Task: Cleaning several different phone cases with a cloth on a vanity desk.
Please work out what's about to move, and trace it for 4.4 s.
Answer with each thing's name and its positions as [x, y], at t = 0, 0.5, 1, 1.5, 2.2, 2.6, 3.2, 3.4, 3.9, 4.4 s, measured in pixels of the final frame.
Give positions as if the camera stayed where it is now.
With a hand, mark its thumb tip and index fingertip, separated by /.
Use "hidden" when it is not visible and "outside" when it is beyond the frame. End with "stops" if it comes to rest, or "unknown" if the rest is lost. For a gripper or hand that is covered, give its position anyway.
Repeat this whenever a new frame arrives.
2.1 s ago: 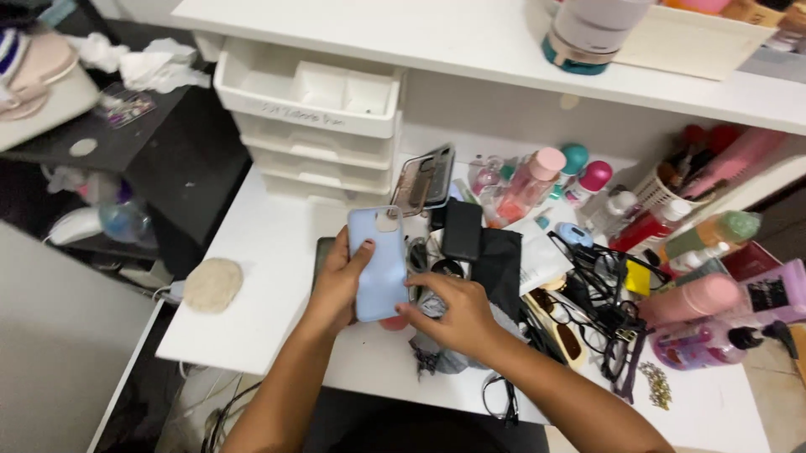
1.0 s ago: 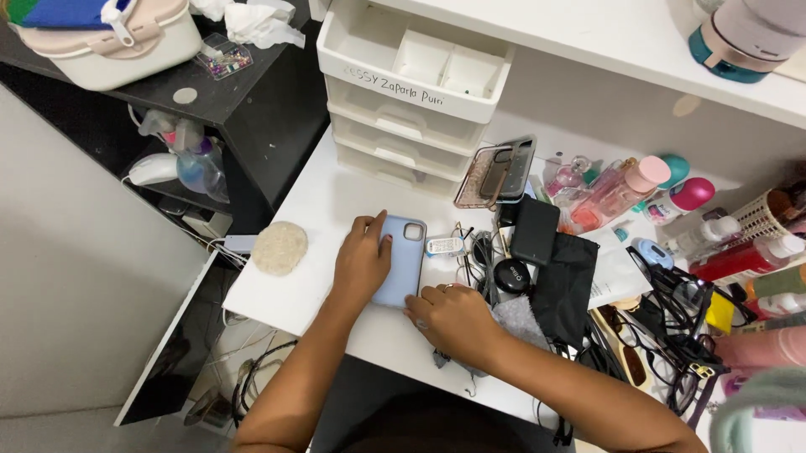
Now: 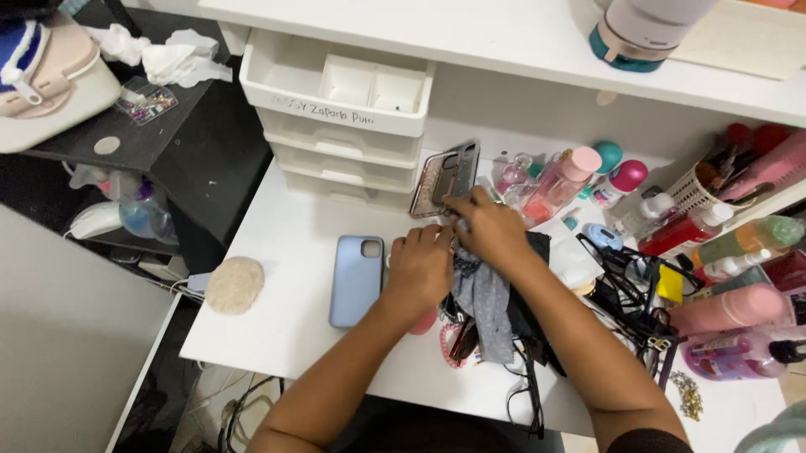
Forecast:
clear phone case with rose-gold rim: [433, 185] [439, 190] [460, 233] [497, 284] [463, 267] [481, 284] [485, 301] [466, 277] [477, 273] [459, 258]
grey cloth: [484, 306] [484, 306] [520, 303] [657, 261] [542, 291] [542, 295] [537, 292] [509, 280] [516, 294] [505, 311]
left hand: [448, 255]/[449, 226] [427, 222]/[411, 200] [423, 210]/[472, 197] [445, 228]/[515, 243] [435, 233]/[491, 241] [458, 256]/[511, 268] [481, 275]/[517, 272] [447, 261]/[495, 256] [454, 251]/[518, 267] [440, 242]/[489, 239]
right hand: [455, 227]/[446, 200] [460, 227]/[458, 212] [505, 294]/[500, 269] [702, 295]/[710, 249] [486, 331]/[463, 295] [499, 317]/[488, 295] [530, 291]/[535, 265] [497, 308]/[501, 281] [494, 313]/[488, 297] [457, 331]/[473, 287]

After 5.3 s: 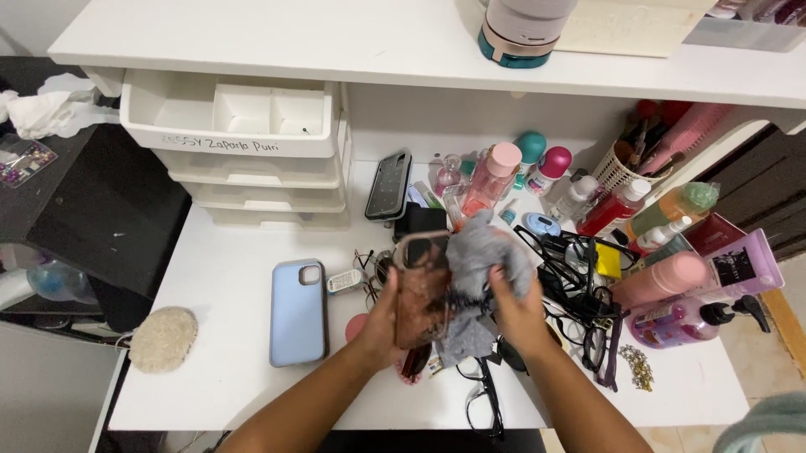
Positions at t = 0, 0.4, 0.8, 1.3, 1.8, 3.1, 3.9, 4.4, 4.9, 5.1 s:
clear phone case with rose-gold rim: [422, 289] [419, 269] [440, 273] [446, 345] [448, 331] [437, 260] [406, 288] [301, 289] [296, 301] [300, 303]
grey cloth: [479, 279] [433, 311] [428, 318] [475, 309] [487, 309] [442, 306] [464, 331] [451, 336] stops
left hand: [384, 267]/[435, 261] [383, 261]/[438, 264] [400, 273]/[451, 273] [455, 327]/[472, 318] [450, 314]/[466, 322] [411, 281]/[440, 262] [388, 286]/[407, 242] [281, 316]/[267, 270] [263, 343]/[247, 290] [266, 342]/[250, 290]
right hand: [493, 272]/[493, 240] [415, 372]/[383, 323] [427, 362]/[383, 333] [472, 294]/[467, 285] [502, 252]/[486, 262] [421, 353]/[400, 300] [489, 288]/[467, 277] [324, 368]/[303, 334] [303, 361]/[299, 337] [308, 359]/[304, 332]

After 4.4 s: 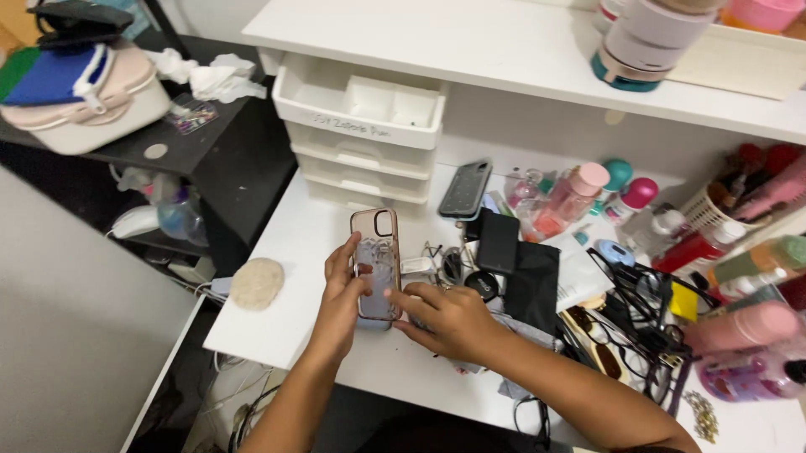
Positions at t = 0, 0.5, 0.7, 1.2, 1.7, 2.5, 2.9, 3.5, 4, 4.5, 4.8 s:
clear phone case with rose-gold rim: [375, 264] [367, 275] [370, 277] [372, 286] stops
frosted dotted phone case: [465, 190] [465, 190] [465, 190] [465, 190] [465, 190] [467, 196] [477, 236] [510, 246] [485, 257] [508, 312] [515, 288]
grey cloth: [519, 342] [519, 342] [519, 342] [519, 342] [519, 342] [519, 342] [519, 342] [519, 342] [534, 339] [561, 313] [520, 302]
left hand: [366, 277]/[359, 235] [342, 299]/[339, 250] [345, 298]/[341, 250] [346, 304]/[341, 256] [350, 301]/[341, 253] [430, 298]/[433, 259] [460, 251]/[468, 244] [495, 269]/[468, 239] [476, 222]/[524, 209] [507, 263]/[549, 282] [505, 256]/[547, 270]
right hand: [399, 326]/[389, 290] [379, 318]/[379, 296] [382, 318]/[382, 294] [384, 327]/[383, 307] [426, 281]/[418, 253] [481, 207]/[481, 199] [504, 269]/[502, 260] [562, 288]/[560, 282] [566, 307]/[573, 283] [581, 304]/[613, 279] [529, 323]/[522, 276]

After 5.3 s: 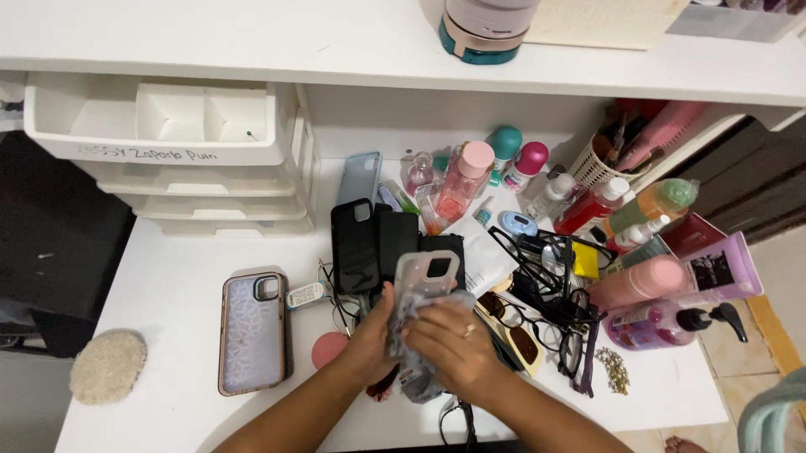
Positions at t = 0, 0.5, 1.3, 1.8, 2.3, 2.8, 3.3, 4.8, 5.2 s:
frosted dotted phone case: [422, 292] [412, 322] [394, 288] [398, 279] [408, 293] [420, 311] [404, 291] [398, 294] [386, 288]
grey cloth: [426, 342] [431, 334] [422, 339] [429, 321] [437, 337] [440, 334] [412, 342] [412, 326] [429, 319]
left hand: [381, 284]/[438, 285] [406, 299]/[447, 306] [352, 277]/[396, 242] [360, 281]/[405, 266] [409, 309]/[446, 313] [400, 318]/[438, 280] [363, 284]/[421, 276] [354, 285]/[407, 252] [405, 306]/[446, 301]
right hand: [425, 346]/[410, 331] [437, 338]/[432, 299] [430, 340]/[412, 302] [406, 368]/[388, 315] [452, 333]/[439, 312] [453, 323]/[455, 277] [418, 359]/[400, 330] [422, 340]/[404, 307] [424, 339]/[420, 295]

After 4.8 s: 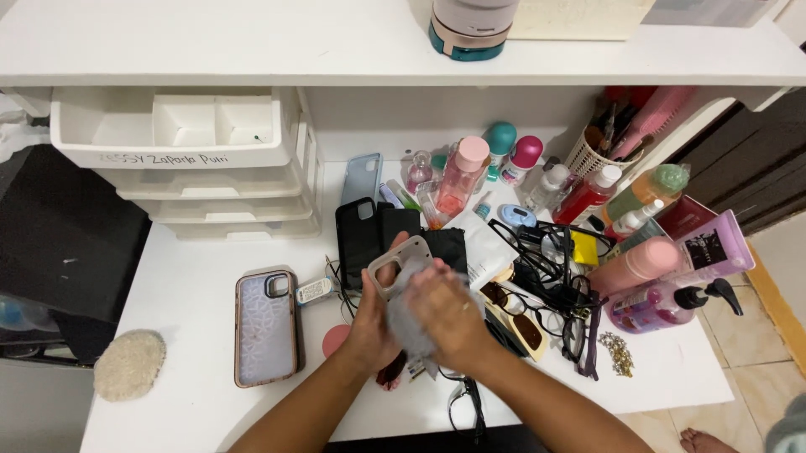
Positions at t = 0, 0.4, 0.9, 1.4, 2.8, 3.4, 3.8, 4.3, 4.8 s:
frosted dotted phone case: [401, 277] [389, 272] [375, 265] hidden [377, 262] [413, 274] [384, 275] [416, 269] [385, 243]
grey cloth: [416, 315] [432, 306] [425, 328] [439, 327] [433, 322] [461, 326] [445, 325] [455, 338] [459, 318]
left hand: [359, 271]/[408, 241] [408, 294]/[447, 290] [320, 249]/[388, 227] [414, 289]/[453, 290] [337, 254]/[397, 240] [381, 274]/[433, 267] [342, 260]/[397, 243] [421, 290]/[426, 267] [378, 267]/[374, 243]
right hand: [426, 327]/[407, 293] [428, 324]/[422, 281] [401, 362]/[360, 356] [442, 314]/[439, 267] [389, 371]/[374, 316] [403, 336]/[395, 296] [398, 344]/[372, 333] [473, 263]/[473, 235] [495, 268]/[479, 240]

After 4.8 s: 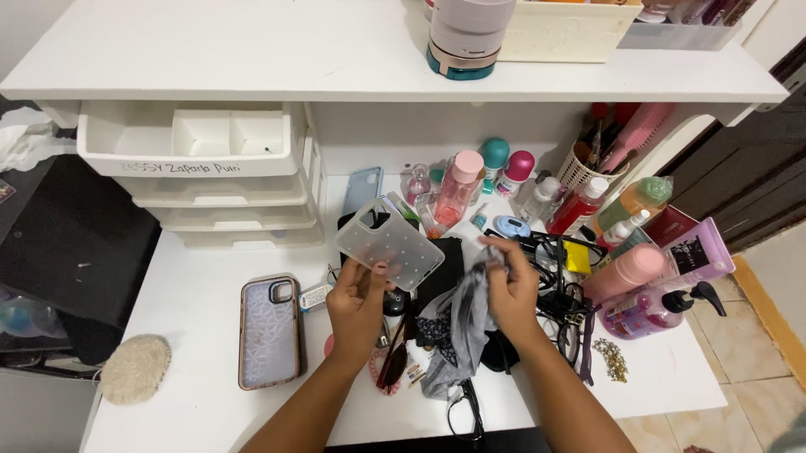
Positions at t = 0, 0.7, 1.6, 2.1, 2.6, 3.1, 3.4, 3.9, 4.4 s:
frosted dotted phone case: [389, 244] [428, 275] [396, 343] [383, 304] [404, 304] [370, 329] [308, 346] [254, 341] [266, 331]
grey cloth: [460, 322] [453, 341] [447, 343] [434, 347] [438, 357] [460, 307] [458, 290] stops
left hand: [382, 267]/[378, 245] [424, 309]/[416, 277] [408, 390]/[402, 294] [358, 339]/[397, 258] [388, 331]/[428, 269] [346, 322]/[359, 294] [286, 340]/[275, 312] [227, 341]/[213, 312] [240, 336]/[228, 306]
right hand: [493, 270]/[478, 244] [457, 273]/[461, 275] [444, 337]/[435, 317] [425, 358]/[409, 344] [433, 337]/[431, 324] [420, 315]/[422, 276] [338, 387]/[338, 347] [281, 373]/[276, 353] [295, 350]/[288, 334]

